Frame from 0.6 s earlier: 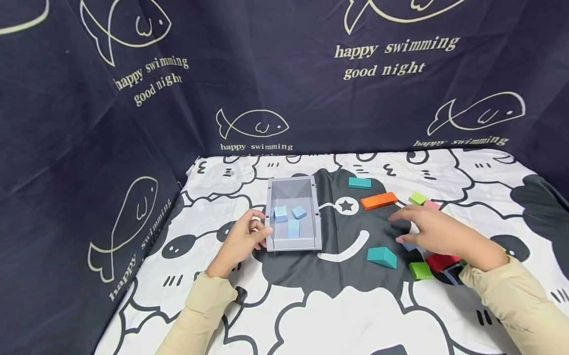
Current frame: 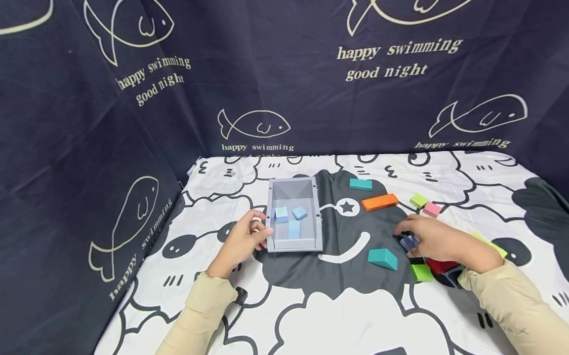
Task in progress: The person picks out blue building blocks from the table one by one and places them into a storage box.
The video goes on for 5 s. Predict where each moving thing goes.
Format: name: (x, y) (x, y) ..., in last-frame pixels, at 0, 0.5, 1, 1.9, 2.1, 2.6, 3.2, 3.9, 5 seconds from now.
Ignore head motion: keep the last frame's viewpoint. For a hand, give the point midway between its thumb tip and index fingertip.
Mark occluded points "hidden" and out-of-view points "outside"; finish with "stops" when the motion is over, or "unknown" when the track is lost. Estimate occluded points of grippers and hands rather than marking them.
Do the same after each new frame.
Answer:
small blue cube block: (409, 242) (409, 242) (409, 242) (406, 231) (405, 228) (401, 218) (381, 200) (336, 196) (279, 228)
right hand: (407, 248) (410, 249) (410, 249) (406, 236) (405, 232) (401, 221) (381, 202) (338, 198) (282, 231)

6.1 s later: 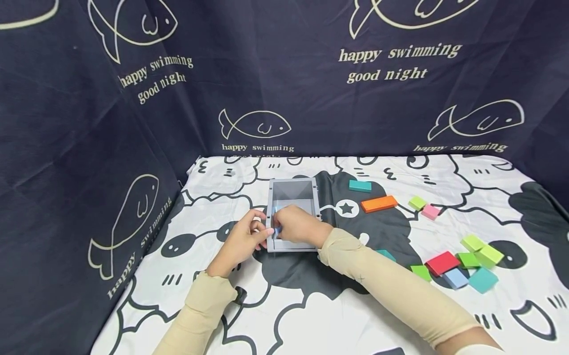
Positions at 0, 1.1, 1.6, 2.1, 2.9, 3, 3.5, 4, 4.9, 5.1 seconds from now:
right hand: (283, 234) (283, 236) (284, 234) (294, 222) (357, 210) (367, 210) (414, 223) (437, 253) (448, 273) (450, 274)

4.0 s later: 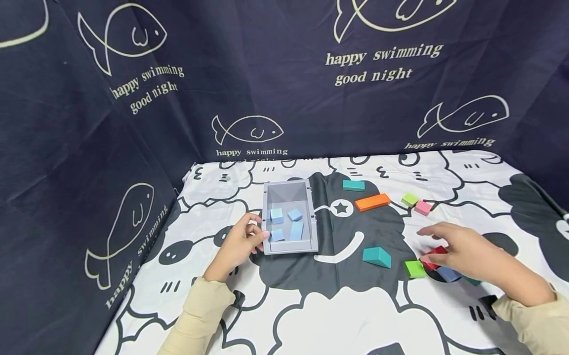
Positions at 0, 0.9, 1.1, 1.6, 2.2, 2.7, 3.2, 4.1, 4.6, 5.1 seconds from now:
flat blue block: (449, 273) (447, 269) (447, 268) (447, 267) (447, 267) (447, 264) (444, 260) (401, 231) (367, 220) (333, 212)
right hand: (429, 247) (440, 267) (442, 268) (447, 269) (450, 269) (450, 268) (446, 262) (401, 230) (367, 222) (334, 216)

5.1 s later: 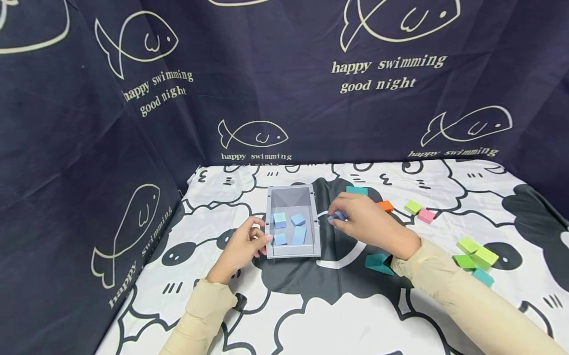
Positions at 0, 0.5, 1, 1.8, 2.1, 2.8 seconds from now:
flat blue block: (337, 216) (320, 210) (306, 210) (287, 223) (286, 227) (284, 229)
right hand: (337, 220) (319, 216) (305, 216) (291, 227) (292, 229) (290, 232)

